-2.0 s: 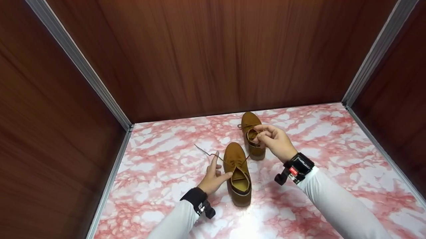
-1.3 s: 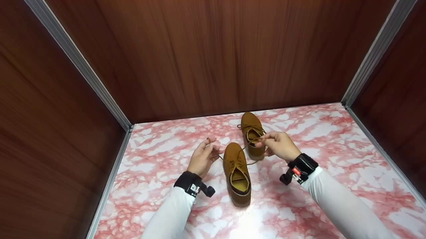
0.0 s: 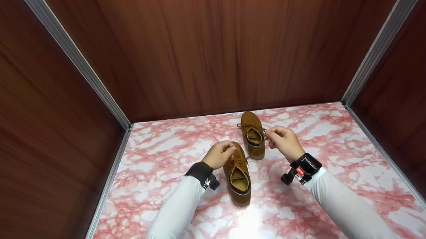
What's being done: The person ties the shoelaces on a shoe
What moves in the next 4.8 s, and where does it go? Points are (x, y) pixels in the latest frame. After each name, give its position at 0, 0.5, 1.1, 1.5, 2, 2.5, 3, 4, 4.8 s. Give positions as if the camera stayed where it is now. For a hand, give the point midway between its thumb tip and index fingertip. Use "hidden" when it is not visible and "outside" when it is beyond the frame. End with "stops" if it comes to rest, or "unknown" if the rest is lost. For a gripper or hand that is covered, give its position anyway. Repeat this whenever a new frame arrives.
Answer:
brown shoelace: (238, 162) (239, 162) (242, 154) (240, 159) (238, 159) (239, 158) (238, 156) stops
left hand: (239, 148) (243, 154) (244, 155) (242, 150) (240, 148) (241, 149) (239, 148) stops
right hand: (268, 131) (260, 128) (238, 128) (252, 135) (251, 149) (246, 155) (255, 148) (270, 141) (262, 142)

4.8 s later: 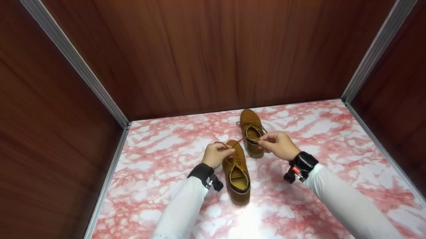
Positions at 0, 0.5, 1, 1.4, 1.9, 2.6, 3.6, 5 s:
brown shoelace: (236, 154) (236, 155) (236, 157) (234, 159) (234, 161) stops
left hand: (237, 148) (238, 148) (236, 150) (234, 151) (232, 152) (230, 156) stops
right hand: (262, 141) (252, 141) (241, 146) (238, 153) (248, 151) (247, 161) (281, 154) (254, 168)

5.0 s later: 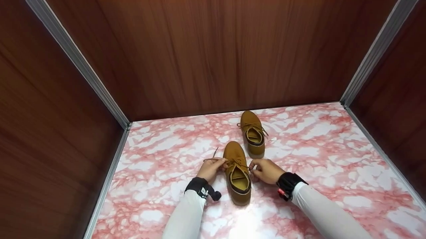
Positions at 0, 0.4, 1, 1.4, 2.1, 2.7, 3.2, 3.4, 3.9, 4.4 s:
left hand: (230, 158) (231, 159) (231, 157) (224, 151) (212, 150) (207, 153) (205, 159) (205, 160) (208, 160) (213, 160)
right hand: (254, 169) (258, 156) (258, 146) (259, 144) (272, 142) (286, 143) (295, 144) (296, 145) (290, 146) (287, 144)

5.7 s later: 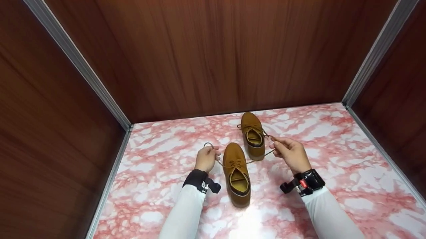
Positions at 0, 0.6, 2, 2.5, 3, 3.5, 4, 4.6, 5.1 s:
left hand: (221, 147) (225, 148) (231, 155) (231, 156) (231, 156) stops
right hand: (276, 138) (265, 137) (247, 136) (242, 139) (239, 141) (235, 135) (241, 150) (232, 167) (234, 171)

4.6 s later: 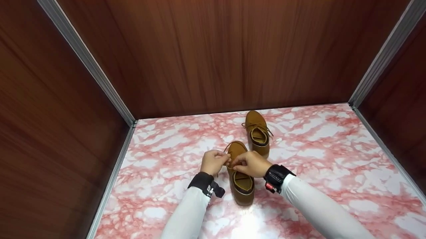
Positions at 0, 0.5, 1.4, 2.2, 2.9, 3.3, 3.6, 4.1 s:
left hand: (232, 154) (232, 154) (221, 149) (226, 148) (219, 149) (214, 149) (214, 149) (219, 157)
right hand: (236, 165) (238, 169) (242, 164) (243, 161) (246, 157) (244, 155) (245, 154) (247, 152)

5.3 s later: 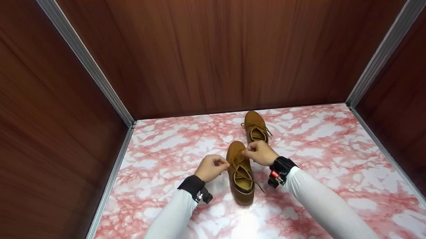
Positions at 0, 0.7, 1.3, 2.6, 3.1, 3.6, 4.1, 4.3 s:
left hand: (233, 163) (238, 152) (240, 152) (235, 154) (232, 156) (230, 158) (237, 158) (241, 156)
right hand: (248, 153) (246, 153) (246, 153) (247, 172) (257, 166) (258, 165) (255, 167) (252, 168)

